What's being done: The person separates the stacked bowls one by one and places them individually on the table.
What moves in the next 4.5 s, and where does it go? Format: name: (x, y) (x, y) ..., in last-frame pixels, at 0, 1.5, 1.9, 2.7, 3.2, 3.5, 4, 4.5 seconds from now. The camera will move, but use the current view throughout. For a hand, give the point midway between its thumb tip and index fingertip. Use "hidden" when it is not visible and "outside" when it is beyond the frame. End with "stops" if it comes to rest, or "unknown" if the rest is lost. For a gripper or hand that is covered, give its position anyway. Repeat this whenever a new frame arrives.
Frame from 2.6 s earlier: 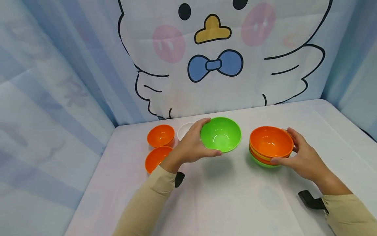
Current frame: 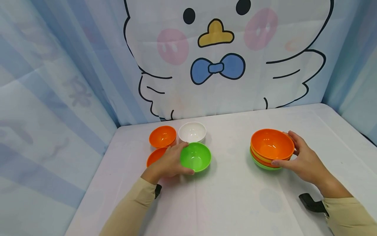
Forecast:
orange bowl: (272, 145) (265, 147) (265, 147) (267, 147) (268, 147) (268, 147) (267, 144) (259, 140)
dark orange bowl: (270, 161) (262, 162) stops
green bowl: (269, 165) (262, 167) stops
left hand: (192, 157) (223, 144) (241, 143) (261, 144) (262, 144) (262, 145) (261, 142) (253, 139)
right hand: (280, 144) (272, 147) stops

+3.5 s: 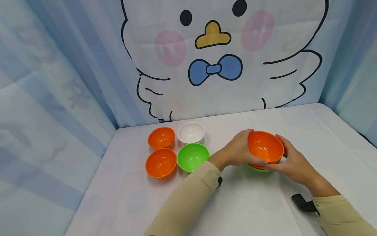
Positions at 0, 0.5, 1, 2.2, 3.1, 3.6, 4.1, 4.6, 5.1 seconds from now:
orange bowl: (265, 147) (264, 145) (256, 140) (217, 146) (185, 161) (173, 175) (166, 185) (163, 194) (159, 197)
yellow bowl: (264, 157) (265, 156) (265, 154) (261, 150) stops
left hand: (260, 145) (259, 142) (251, 139) (214, 144) (184, 159) (173, 173) (167, 182) (165, 189) (161, 193)

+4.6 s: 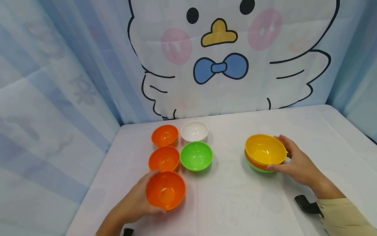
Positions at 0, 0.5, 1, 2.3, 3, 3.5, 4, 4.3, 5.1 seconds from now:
orange bowl: (166, 191) (161, 194) stops
left hand: (167, 187) (163, 190) (161, 190) (159, 189) (173, 174) (212, 162) (248, 150) (254, 147) (262, 149)

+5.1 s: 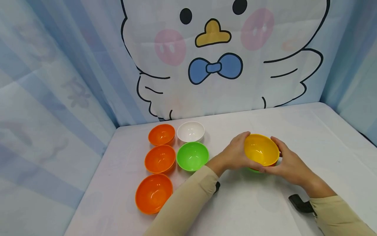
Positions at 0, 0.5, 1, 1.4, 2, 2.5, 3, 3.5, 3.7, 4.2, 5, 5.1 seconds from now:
yellow bowl: (260, 150) (261, 151) (258, 147) (247, 142) (222, 147) (196, 156) (188, 169) (188, 174) (187, 176) (189, 182) (195, 188) (195, 189)
dark orange bowl: (259, 163) (260, 164) (261, 160) (261, 157) (259, 154) stops
left hand: (257, 148) (257, 148) (253, 143) (242, 139) (218, 145) (194, 155) (187, 166) (186, 171) (185, 173) (188, 180) (194, 186) (194, 186)

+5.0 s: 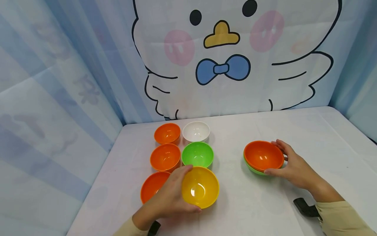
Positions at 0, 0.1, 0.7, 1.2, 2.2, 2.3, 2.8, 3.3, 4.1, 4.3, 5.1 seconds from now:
dark orange bowl: (264, 156) (264, 156) (264, 156) (263, 158) (261, 160) stops
green bowl: (262, 168) (262, 168) (262, 168) (261, 170) (259, 173) stops
left hand: (199, 185) (199, 185) (201, 187) (198, 188) (223, 175) (230, 169) (253, 156) (259, 157) (259, 162) (259, 162) (260, 165)

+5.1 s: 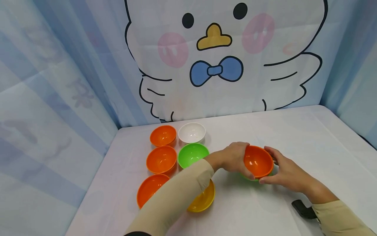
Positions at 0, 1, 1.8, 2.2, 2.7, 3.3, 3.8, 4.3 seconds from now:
dark orange bowl: (256, 161) (255, 158) (227, 135) (222, 136) (222, 139) stops
green bowl: (254, 174) (254, 173) (249, 165) (242, 166) (236, 169) stops
left hand: (254, 164) (251, 156) (224, 133) (220, 134) (219, 136) stops
right hand: (260, 161) (259, 161) (256, 162) (249, 164) (243, 166) stops

